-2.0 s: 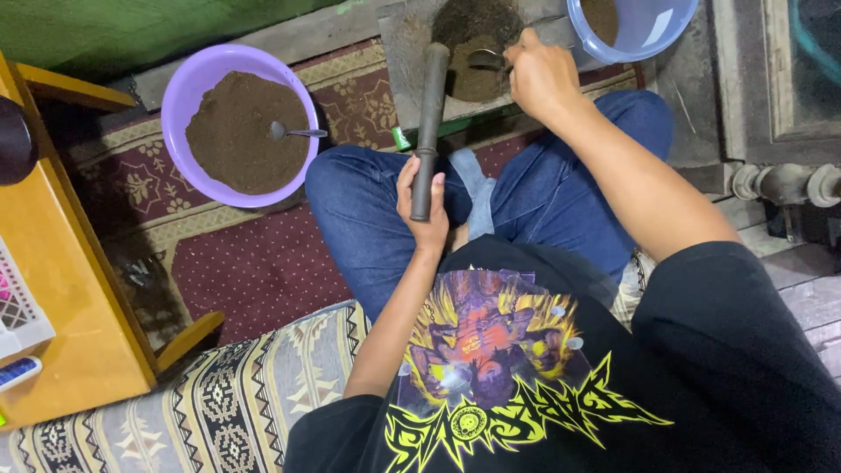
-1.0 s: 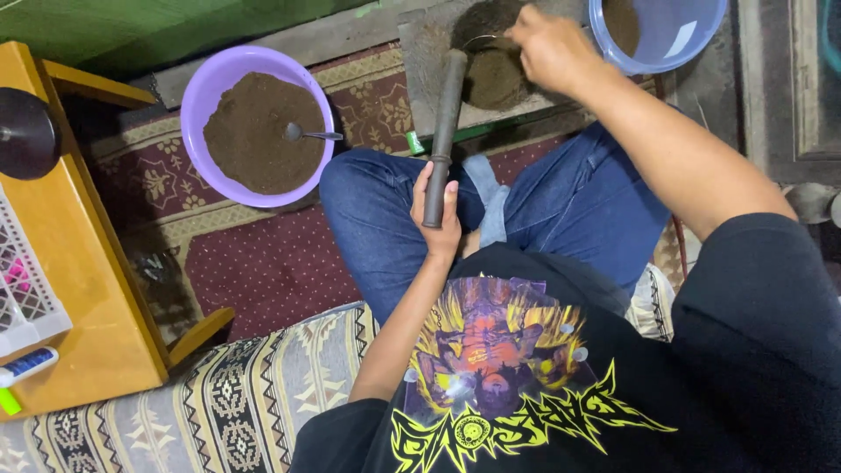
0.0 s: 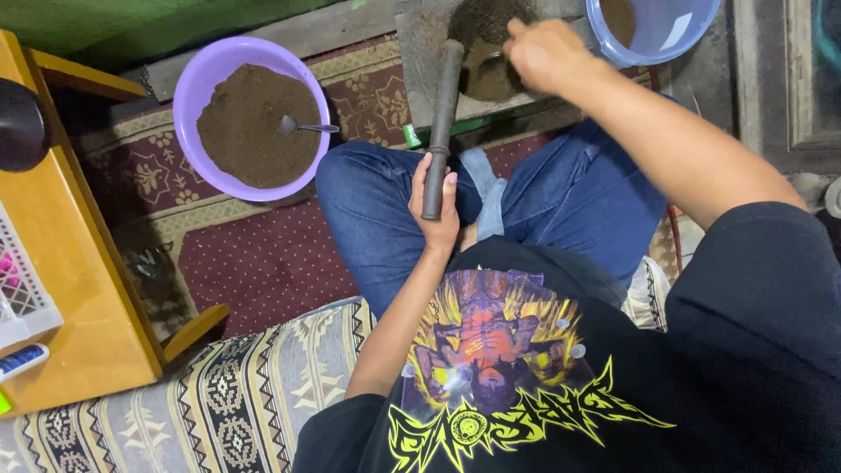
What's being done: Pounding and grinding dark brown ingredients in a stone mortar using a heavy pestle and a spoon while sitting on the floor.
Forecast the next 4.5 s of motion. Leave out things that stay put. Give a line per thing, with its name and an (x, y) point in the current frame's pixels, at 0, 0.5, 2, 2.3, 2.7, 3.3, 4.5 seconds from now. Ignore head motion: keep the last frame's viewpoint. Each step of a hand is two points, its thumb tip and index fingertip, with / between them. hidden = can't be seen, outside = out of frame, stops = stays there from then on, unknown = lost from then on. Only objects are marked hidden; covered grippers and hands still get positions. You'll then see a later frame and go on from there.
metal spoon: (501, 56) (500, 23) (508, 64) (512, 72) (509, 57) (524, 54) (507, 39)
right hand: (527, 60)/(519, 51) (519, 34)/(520, 29) (531, 68)/(524, 63) (531, 73)/(524, 67) (526, 48)/(527, 47) (543, 50)/(541, 49) (530, 48)/(530, 42)

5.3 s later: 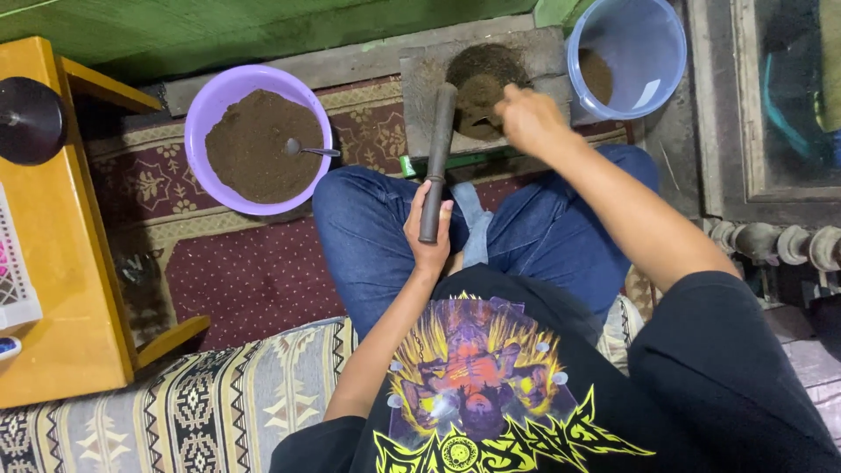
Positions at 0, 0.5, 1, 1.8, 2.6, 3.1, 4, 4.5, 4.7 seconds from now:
metal spoon: (493, 120) (501, 116) (504, 86) (497, 126) (499, 114) (495, 111) (504, 116) (498, 103) (489, 102)
right hand: (518, 118)/(507, 113) (526, 127)/(511, 117) (525, 88)/(519, 83) (517, 126)/(514, 119) (522, 121)/(515, 112) (522, 118)/(513, 108) (529, 122)/(517, 116) (520, 109)/(518, 100) (505, 106)/(500, 104)

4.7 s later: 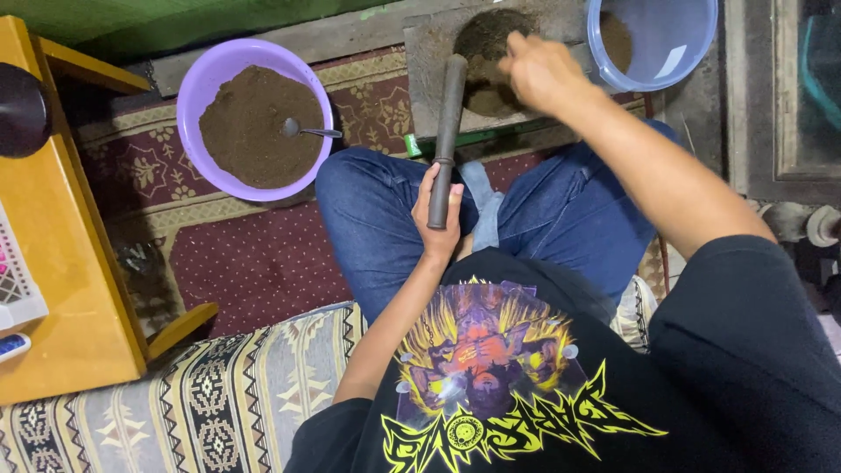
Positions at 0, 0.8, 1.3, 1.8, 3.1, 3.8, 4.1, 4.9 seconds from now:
metal spoon: (497, 63) (511, 72) (510, 52) (506, 98) (522, 76) (540, 81) (530, 83) (518, 49)
right hand: (515, 67)/(508, 65) (534, 85)/(523, 73) (542, 64)/(528, 57) (535, 95)/(521, 90) (542, 77)/(543, 63) (583, 79)/(594, 66) (546, 72)/(558, 70) (542, 61)/(544, 58)

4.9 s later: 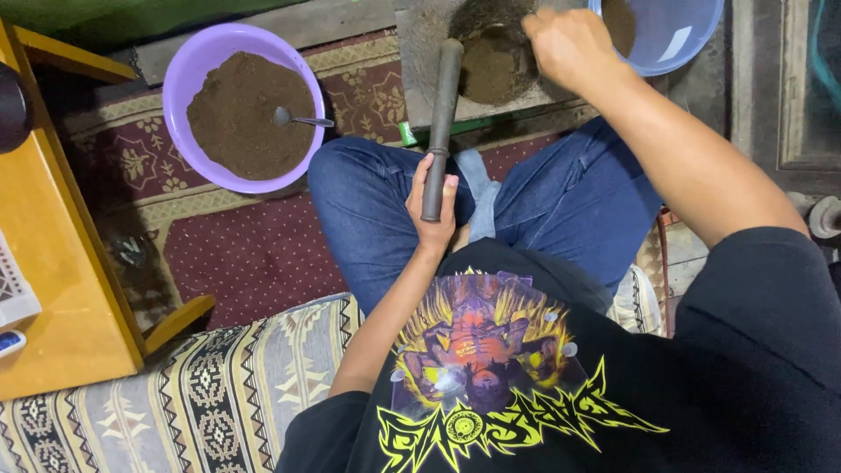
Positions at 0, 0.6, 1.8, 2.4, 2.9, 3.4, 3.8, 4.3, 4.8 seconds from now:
metal spoon: (514, 28) (505, 76) (514, 32) (505, 50) (513, 28) (508, 80) (499, 73) (502, 59) (494, 73)
right hand: (540, 39)/(542, 37) (530, 79)/(534, 77) (541, 46)/(536, 38) (529, 67)/(529, 60) (543, 41)/(538, 30) (527, 87)/(528, 85) (530, 79)/(510, 60) (532, 76)/(520, 63) (521, 78)/(515, 69)

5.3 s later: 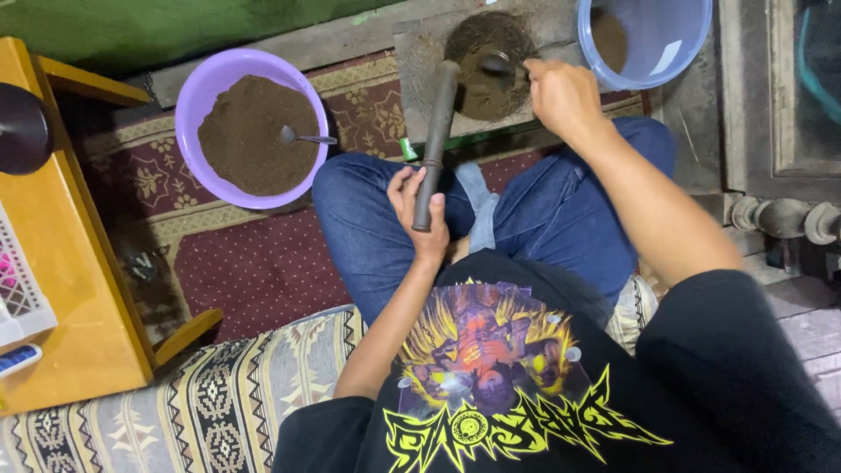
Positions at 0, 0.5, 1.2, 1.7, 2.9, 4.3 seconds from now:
dark cylindrical pestle: (435, 145) (472, 81) (475, 79) (472, 89) (452, 55) (450, 74)
metal spoon: (515, 67) (532, 52) (544, 67) (547, 61) (544, 62) (542, 66)
left hand: (441, 193)/(425, 170) (466, 37)/(459, 50) (465, 33)/(458, 58) (467, 58)/(463, 80) (425, 32)/(419, 54) (427, 44)/(419, 68)
right hand: (541, 81)/(528, 65) (550, 63)/(549, 56) (552, 54)/(551, 50) stops

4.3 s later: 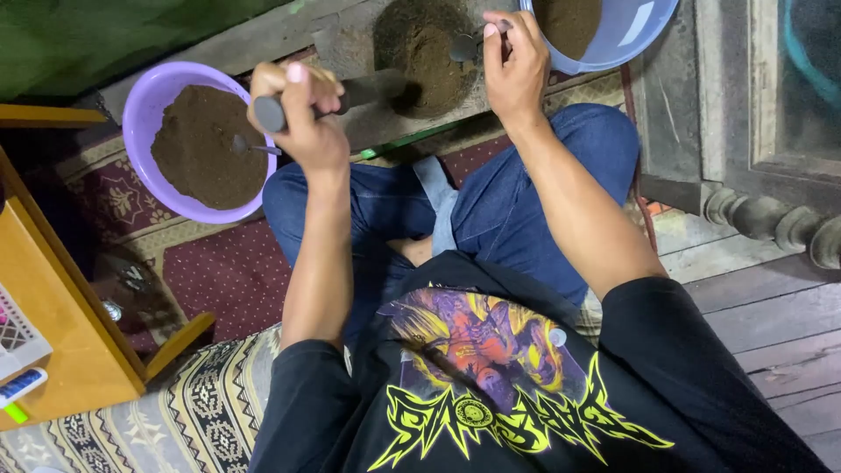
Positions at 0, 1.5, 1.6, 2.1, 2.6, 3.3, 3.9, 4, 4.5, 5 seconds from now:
dark cylindrical pestle: (336, 96) (348, 84) (327, 91) (377, 87) (368, 65) (340, 76) (332, 109) (323, 107) (376, 104) (382, 54)
left hand: (294, 70)/(298, 95) (312, 54)/(313, 80) (282, 69)/(284, 93) (358, 60)/(360, 83) (336, 40)/(341, 60) (296, 63)/(305, 79) (286, 91)/(290, 108) (269, 100)/(273, 115) (353, 72)/(356, 96) (363, 23)/(365, 38)

